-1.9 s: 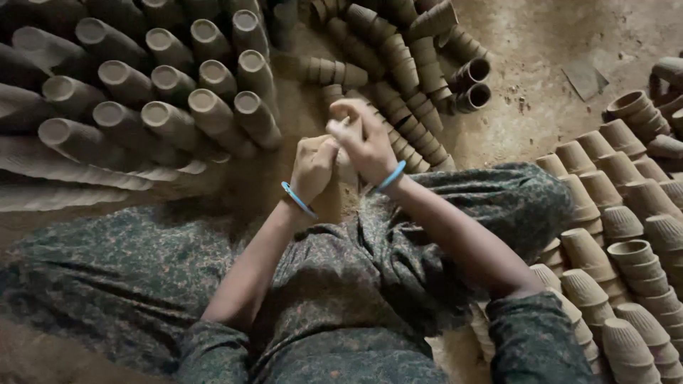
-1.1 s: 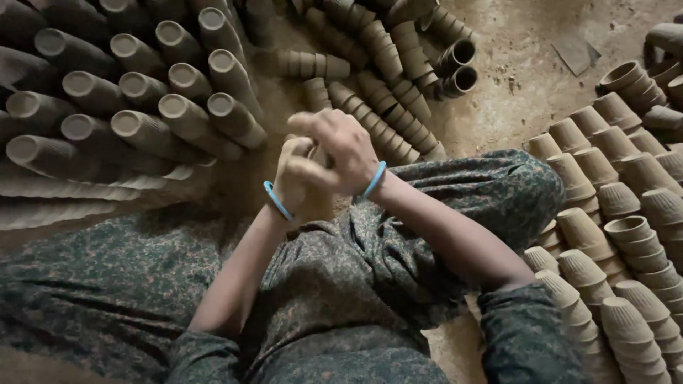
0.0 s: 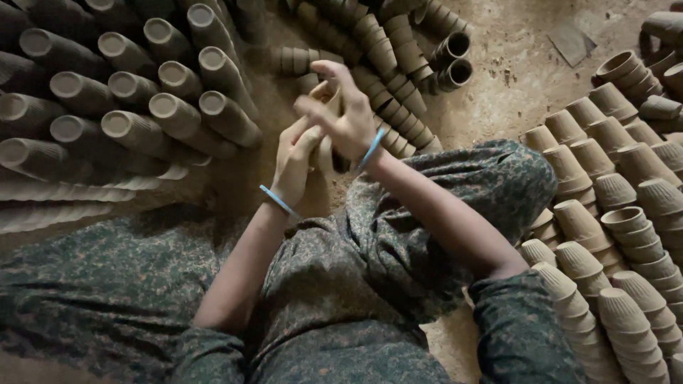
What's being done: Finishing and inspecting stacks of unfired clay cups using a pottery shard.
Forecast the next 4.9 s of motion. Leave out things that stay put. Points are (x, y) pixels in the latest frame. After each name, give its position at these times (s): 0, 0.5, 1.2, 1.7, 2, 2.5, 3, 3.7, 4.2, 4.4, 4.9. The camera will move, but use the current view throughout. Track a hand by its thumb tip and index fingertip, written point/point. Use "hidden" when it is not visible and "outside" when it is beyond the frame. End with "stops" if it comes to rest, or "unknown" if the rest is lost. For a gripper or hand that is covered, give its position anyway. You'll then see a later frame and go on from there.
ribbed clay cup: (326, 153) (319, 153) (335, 146) (332, 72) (289, 41) outside (241, 14) hidden hidden hidden hidden
flat shard-like sanding piece: (332, 103) (337, 111) (350, 113) (422, 92) (410, 121) hidden hidden (431, 77) (423, 80) (420, 81) (418, 83)
left hand: (318, 127)/(329, 131) (302, 127)/(319, 133) (321, 114)/(340, 124) (309, 58)/(319, 59) (294, 39)/(278, 20) (253, 14)/outside (252, 22)/(251, 10) (364, 155)/(364, 155) (367, 161)/(361, 165) stops
right hand: (302, 103)/(316, 62) (319, 91)/(318, 86) (338, 73)/(343, 74) (394, 104)/(427, 48) (384, 134)/(399, 75) (376, 126)/(375, 57) (376, 125)/(381, 59) (401, 91)/(423, 21) (395, 95)/(415, 22) (390, 95)/(412, 23) (389, 96)/(409, 27)

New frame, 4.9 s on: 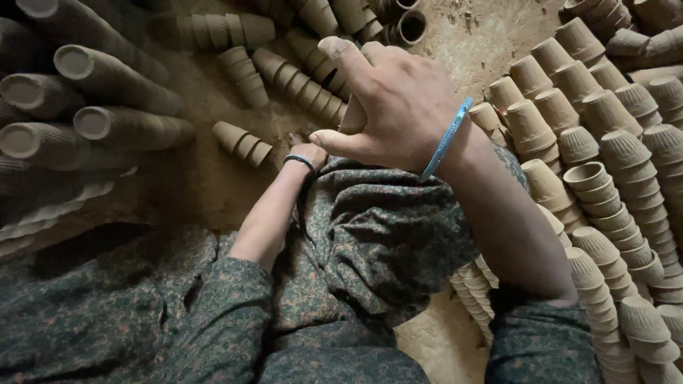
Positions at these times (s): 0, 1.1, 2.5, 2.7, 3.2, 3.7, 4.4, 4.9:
flat shard-like sanding piece: (353, 117) (337, 114) (351, 110) (345, 107) (329, 115) (315, 131) (307, 131) (302, 130)
ribbed clay cup: (258, 153) (258, 153) (258, 153) (250, 148) (229, 136) (215, 103) (271, 138) (251, 135)
ribbed clay cup: (245, 145) (245, 145) (245, 145) (241, 145) (230, 145) (225, 147) (213, 153) (213, 153)
tapered clay cup: (227, 134) (227, 134) (227, 134) (221, 125) (230, 152) hidden hidden hidden
left hand: (323, 149)/(321, 151) (331, 155)/(316, 137) (323, 160)/(332, 151) (275, 156)/(256, 113) (220, 144)/(220, 122) (201, 121)/(190, 86) (243, 118)/(281, 109) (232, 142)/(247, 98)
right hand: (318, 138)/(331, 39) (305, 138)/(314, 37) (316, 140)/(322, 39) (314, 136)/(322, 38) (302, 145)/(301, 52) (292, 159)/(293, 59) (294, 169)/(309, 134) (286, 162)/(286, 118)

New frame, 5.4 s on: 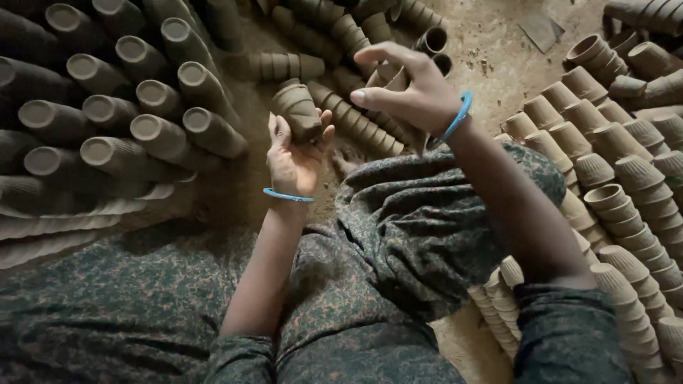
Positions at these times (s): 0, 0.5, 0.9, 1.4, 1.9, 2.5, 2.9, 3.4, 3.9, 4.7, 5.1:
flat shard-like sanding piece: (397, 96) (393, 93) (363, 101) (319, 156) (333, 120) (325, 137) (343, 105) (328, 130) (330, 117) (320, 130) (325, 125)
ribbed clay cup: (298, 110) (301, 92) (356, 85) (333, 139) (372, 155) (393, 153) (428, 161) (368, 165) (359, 160) (393, 146) (368, 153)
left hand: (273, 118)/(287, 100) (328, 137)/(286, 99) (344, 143)/(307, 93) (298, 125)/(321, 128) (315, 132)/(336, 128) (310, 136)/(336, 138) (317, 142)/(324, 135) (304, 148)/(316, 160) (299, 137)/(316, 140) (290, 127)/(306, 138) (295, 123)/(304, 125)
right hand: (358, 99)/(358, 60) (360, 97)/(361, 63) (340, 88)/(347, 56) (300, 193)/(291, 125) (309, 113)/(314, 98) (297, 142)/(314, 103) (316, 105)/(339, 75) (301, 124)/(321, 87) (306, 111)/(320, 83) (293, 137)/(306, 118) (302, 124)/(306, 124)

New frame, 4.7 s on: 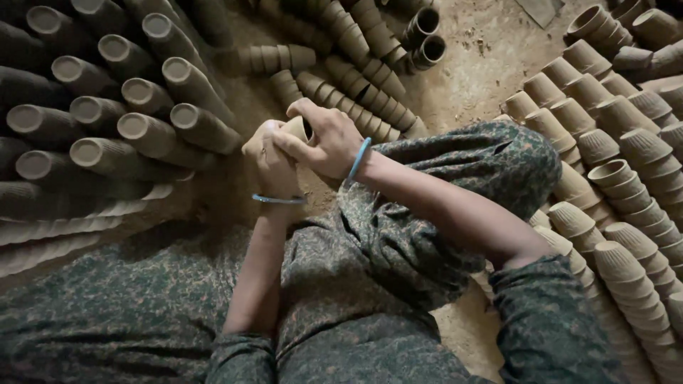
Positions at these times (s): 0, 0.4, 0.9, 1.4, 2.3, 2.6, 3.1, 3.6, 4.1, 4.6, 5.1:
flat shard-like sanding piece: (305, 129) (310, 123) (343, 156) (335, 160) (333, 153) (339, 122) (337, 120) (285, 90) (290, 100) (299, 102) (298, 106)
ribbed clay cup: (280, 137) (297, 138) (310, 156) (308, 155) (314, 160) (312, 146) (312, 121) (284, 112) (286, 120) stops
left hand: (275, 128)/(294, 138) (280, 124)/(290, 125) (289, 133)/(292, 142) (281, 127)/(298, 134) (290, 135)/(298, 148) (279, 126)/(305, 132) (322, 141)/(306, 111) (291, 123)/(289, 132) (296, 132)/(298, 137) (299, 134)/(295, 142) (293, 142)/(290, 142)
right hand: (278, 137)/(291, 118) (286, 123)/(292, 124) (295, 122)/(296, 144) (291, 118)/(303, 131) (300, 103)/(312, 116) (318, 72)/(312, 96) (326, 57)/(322, 54) (307, 105)/(291, 80) (305, 123)/(290, 83) (303, 124)/(295, 92) (308, 125)/(293, 93)

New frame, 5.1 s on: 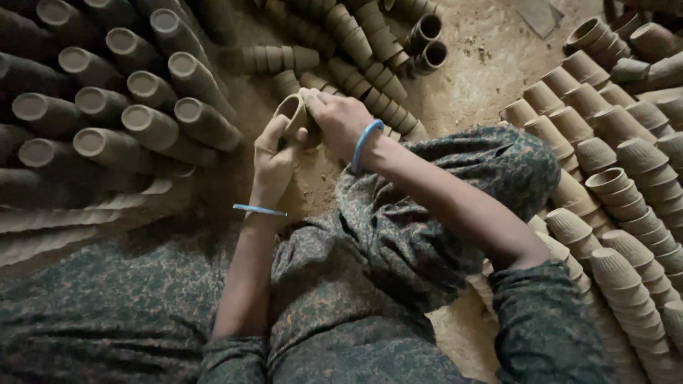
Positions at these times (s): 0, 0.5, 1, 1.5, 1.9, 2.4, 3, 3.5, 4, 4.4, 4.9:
flat shard-like sanding piece: (307, 101) (307, 103) (299, 106) (290, 98) (344, 147) (342, 99) (392, 79) (364, 78) (360, 76) (360, 81) (357, 91)
ribbed clay cup: (296, 117) (298, 120) (297, 122) (294, 119) (322, 139) (280, 109) (287, 83) outside outside hidden hidden
left hand: (301, 137)/(298, 137) (305, 135)/(299, 135) (302, 139)/(305, 131) (298, 134)/(296, 132) (314, 146)/(315, 144) (255, 114)/(273, 99) (293, 76)/(289, 69) outside outside outside (292, 163)/(268, 112)
right hand: (317, 121)/(303, 87) (307, 123)/(301, 87) (314, 124)/(300, 78) (309, 124)/(301, 85) (339, 121)/(313, 119) (364, 84)/(342, 60) (414, 84)/(400, 60) (395, 99)/(369, 64) (386, 97)/(364, 61) (384, 97)/(365, 66) (387, 109)/(361, 83)

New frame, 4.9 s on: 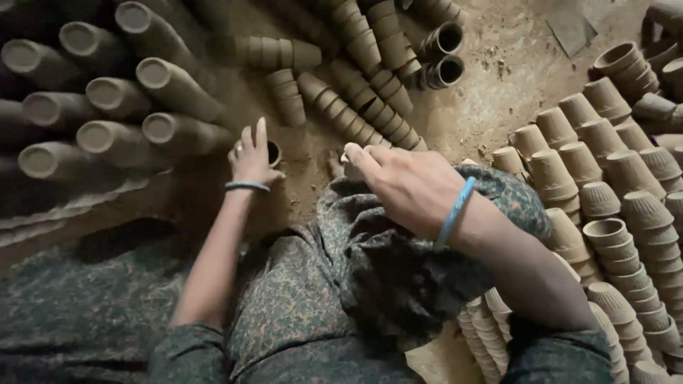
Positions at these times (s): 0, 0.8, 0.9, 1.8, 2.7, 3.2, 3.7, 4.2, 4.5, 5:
flat shard-like sanding piece: (348, 156) (285, 131) (267, 158) (265, 214) (291, 192) (284, 205) (278, 201) (303, 158) (301, 169) (288, 196)
ribbed clay cup: (269, 154) (279, 131) (263, 148) (279, 172) (283, 171) (280, 172) (274, 172) (285, 165) (285, 168) (281, 165)
left hand: (281, 176)/(259, 119) (240, 126)/(274, 120) (239, 123)/(275, 121) (281, 153)/(293, 154) (251, 157)/(271, 176) (268, 159)/(281, 169) (262, 165)/(268, 158) (253, 151)/(260, 163) (254, 156)/(261, 171) (258, 150)/(271, 160)
right hand: (379, 181)/(354, 147) (314, 149)/(278, 117) (299, 190)/(265, 169) (256, 244)/(221, 203) (259, 205)/(272, 160) (257, 214)/(270, 160) (256, 207)/(267, 161) (276, 170)/(274, 156) (269, 182)/(272, 160) (266, 202)/(273, 157)

